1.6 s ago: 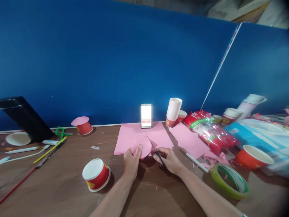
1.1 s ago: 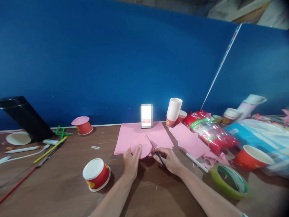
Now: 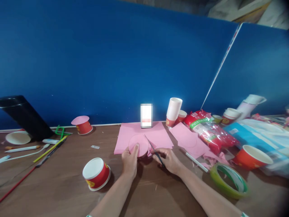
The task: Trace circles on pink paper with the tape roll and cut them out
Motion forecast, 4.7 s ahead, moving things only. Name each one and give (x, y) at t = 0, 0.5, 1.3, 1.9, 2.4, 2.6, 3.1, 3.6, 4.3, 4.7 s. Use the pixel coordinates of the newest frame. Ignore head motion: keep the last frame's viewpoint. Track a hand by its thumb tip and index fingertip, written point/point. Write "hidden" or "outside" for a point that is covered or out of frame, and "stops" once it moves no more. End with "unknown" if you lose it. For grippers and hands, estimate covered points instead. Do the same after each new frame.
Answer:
pink paper circle: (139, 146) (139, 146) (141, 145) (147, 147) (140, 143) (143, 141) (143, 142) (144, 142) (145, 142) (142, 142)
black-handled scissors: (154, 150) (163, 142) (171, 138) (157, 142) (159, 141) (160, 141) (159, 144) stops
left hand: (139, 144)/(138, 142) (139, 144)/(138, 141) (140, 144)/(139, 143) (143, 146)/(142, 150) (143, 146)/(141, 146) (143, 145)/(141, 144) (143, 147)/(141, 144) (144, 146)/(142, 146) (146, 148)/(143, 147) (144, 146)/(142, 146)
right hand: (153, 157)/(150, 155) (162, 144)/(158, 142) (170, 140)/(170, 134) (160, 148)/(157, 142) (162, 146)/(159, 139) (161, 145)/(159, 139) (159, 149)/(158, 143) (158, 150)/(156, 143) stops

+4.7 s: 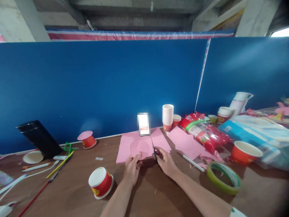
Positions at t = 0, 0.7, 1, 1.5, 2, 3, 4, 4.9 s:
right hand: (154, 154)/(153, 147) (151, 157)/(151, 150) (151, 159)/(150, 153) (152, 158)/(150, 154) (152, 158)/(150, 154) (151, 160)/(149, 156) (151, 160)/(149, 156) (151, 157)/(150, 154)

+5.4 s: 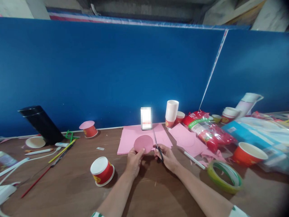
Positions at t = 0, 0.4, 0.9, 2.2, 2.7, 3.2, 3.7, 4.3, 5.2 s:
pink paper circle: (144, 144) (144, 145) (145, 147) (150, 148) (149, 151) (148, 151) stops
left hand: (145, 148)/(145, 144) (144, 147)/(144, 144) (144, 147)/(144, 146) (144, 146)/(147, 146) (149, 151)/(148, 151) (147, 150)/(148, 148) stops
right hand: (155, 149)/(153, 148) (156, 148)/(154, 147) (156, 148)/(155, 146) (156, 149)/(157, 141) stops

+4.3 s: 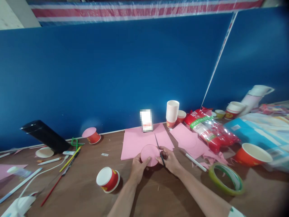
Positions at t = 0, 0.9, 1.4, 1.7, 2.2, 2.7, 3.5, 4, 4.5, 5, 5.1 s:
pink paper circle: (150, 155) (150, 155) (153, 160) (151, 159) (151, 155) (151, 156) (150, 156) (154, 164) (152, 160) (153, 164) (154, 166)
left hand: (151, 158)/(150, 154) (149, 156)/(149, 154) (151, 158)/(152, 156) (148, 156)/(149, 153) (150, 157)/(150, 154) (151, 157)/(151, 156) (151, 157)/(151, 154) (155, 161)/(155, 160) (151, 157)/(150, 155) (152, 159)/(152, 160) (154, 160)/(154, 161)

